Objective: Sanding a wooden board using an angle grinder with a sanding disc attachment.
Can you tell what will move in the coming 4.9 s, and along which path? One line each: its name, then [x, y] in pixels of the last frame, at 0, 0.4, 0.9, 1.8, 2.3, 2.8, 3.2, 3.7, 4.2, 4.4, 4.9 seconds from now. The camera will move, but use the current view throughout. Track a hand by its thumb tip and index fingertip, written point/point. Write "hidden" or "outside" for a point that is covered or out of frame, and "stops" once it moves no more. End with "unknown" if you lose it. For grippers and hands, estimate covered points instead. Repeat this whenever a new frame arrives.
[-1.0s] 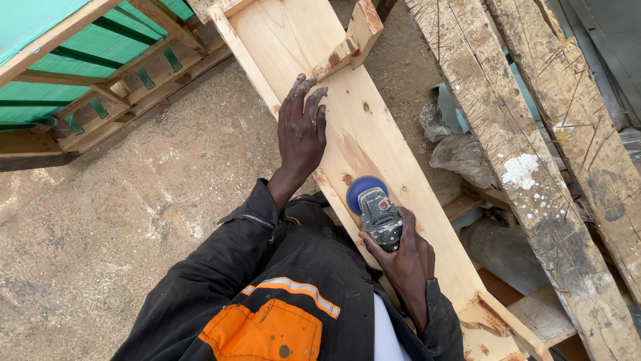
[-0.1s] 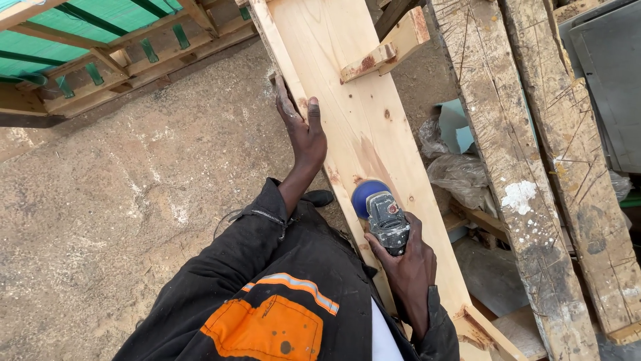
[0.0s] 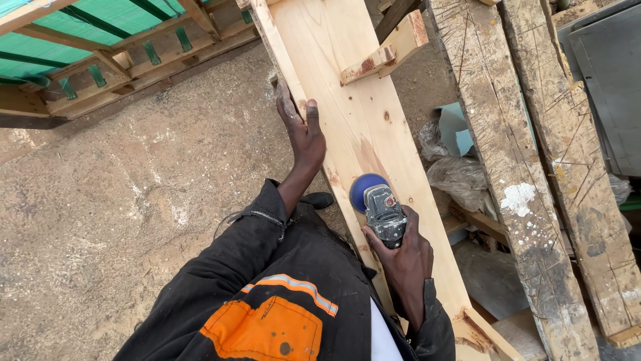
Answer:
angle grinder with blue sanding disc: [388, 223] [404, 223] [396, 220] [391, 226] [474, 283] [465, 323] [462, 331] [456, 331] [464, 345] outside outside
left hand: [310, 105]/[277, 95] [305, 105]/[279, 91] [304, 104]/[279, 93] [304, 105]/[280, 92] [353, 141]/[333, 88] [387, 181]/[397, 119] [393, 210]/[417, 155] [397, 210]/[414, 161] [403, 191]/[413, 158] [440, 239]/[458, 219] outside
right hand: [365, 230]/[402, 208] [381, 228]/[418, 208] [371, 227]/[409, 202] [368, 236]/[405, 212] [461, 270]/[492, 278] [462, 310]/[477, 326] [464, 319]/[478, 335] [453, 321]/[468, 336] [468, 336]/[480, 345] outside outside

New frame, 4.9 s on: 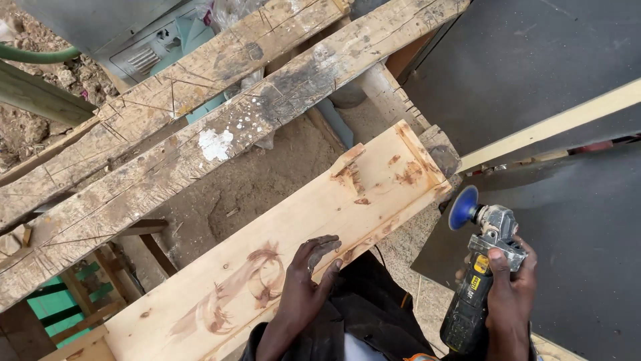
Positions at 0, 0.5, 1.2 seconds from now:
angle grinder with blue sanding disc: [485, 263] [536, 297] [557, 317]
left hand: [337, 263]/[340, 244] [415, 281]/[415, 264] outside/[524, 345]
right hand: [493, 249]/[509, 236] [536, 285]/[560, 277] [551, 308]/[554, 285]

